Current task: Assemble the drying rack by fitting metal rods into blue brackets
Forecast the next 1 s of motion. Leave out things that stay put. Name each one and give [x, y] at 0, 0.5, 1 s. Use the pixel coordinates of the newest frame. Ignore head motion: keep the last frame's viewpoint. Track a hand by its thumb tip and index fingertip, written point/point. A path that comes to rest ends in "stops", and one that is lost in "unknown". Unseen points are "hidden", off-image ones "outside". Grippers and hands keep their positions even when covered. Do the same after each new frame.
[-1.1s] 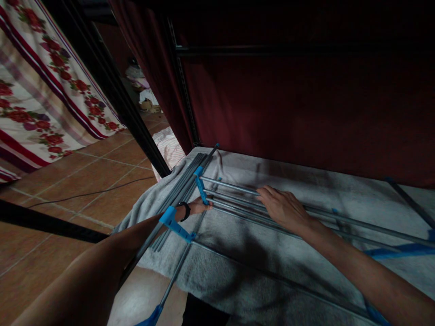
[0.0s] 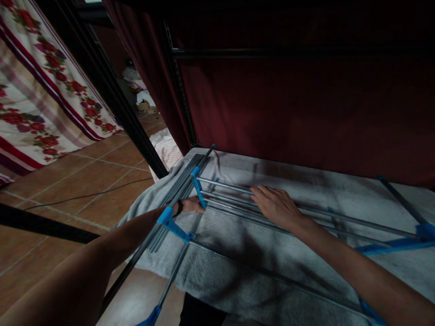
left hand: [207, 212]/[209, 204] [202, 154]/[206, 159] [216, 174]/[216, 167]

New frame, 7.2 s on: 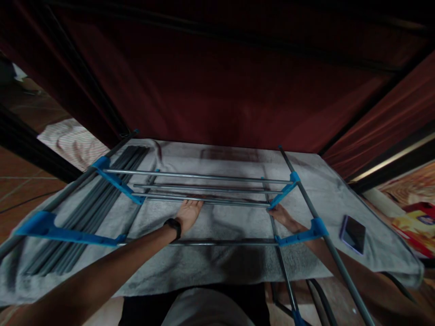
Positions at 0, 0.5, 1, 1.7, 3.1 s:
silver metal rod: [206, 201] [211, 206] [210, 206] [211, 206] [216, 208]
left hand: [194, 208]/[205, 201] [189, 210]/[194, 208] [184, 212]/[190, 208] [165, 215]/[173, 209] [145, 210]/[147, 207]

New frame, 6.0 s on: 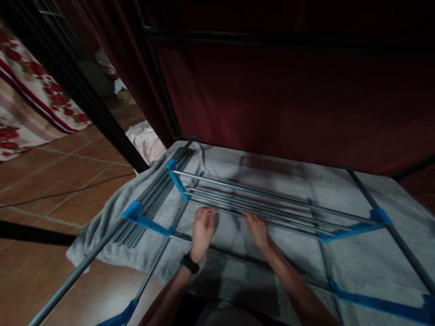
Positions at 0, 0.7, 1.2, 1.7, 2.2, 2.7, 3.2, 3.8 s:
silver metal rod: [248, 217] [254, 219] stops

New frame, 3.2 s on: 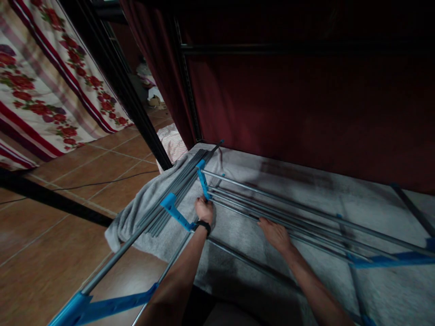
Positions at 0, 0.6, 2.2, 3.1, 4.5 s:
metal drying rack frame with blue brackets: [265, 261] [264, 261] [250, 253] [248, 253] [247, 254]
silver metal rod: [273, 226] [273, 226] [259, 218] [257, 218] [256, 216]
left hand: [209, 202]/[210, 202] [208, 202]/[209, 202] [243, 213]/[247, 215] [242, 213]/[244, 213] [239, 215]/[243, 209]
right hand: [260, 225]/[260, 225] [259, 225]/[260, 226] [353, 267]/[351, 257] [345, 260]/[344, 257] [336, 254]/[342, 254]

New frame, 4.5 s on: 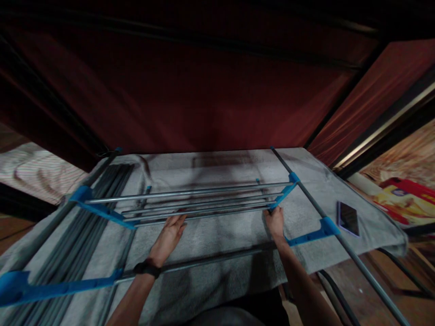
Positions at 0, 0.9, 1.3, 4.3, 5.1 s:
left hand: [185, 224]/[189, 216] [185, 221]/[190, 219] [186, 221]/[190, 221] [134, 227]/[133, 229] [136, 226]/[133, 230]

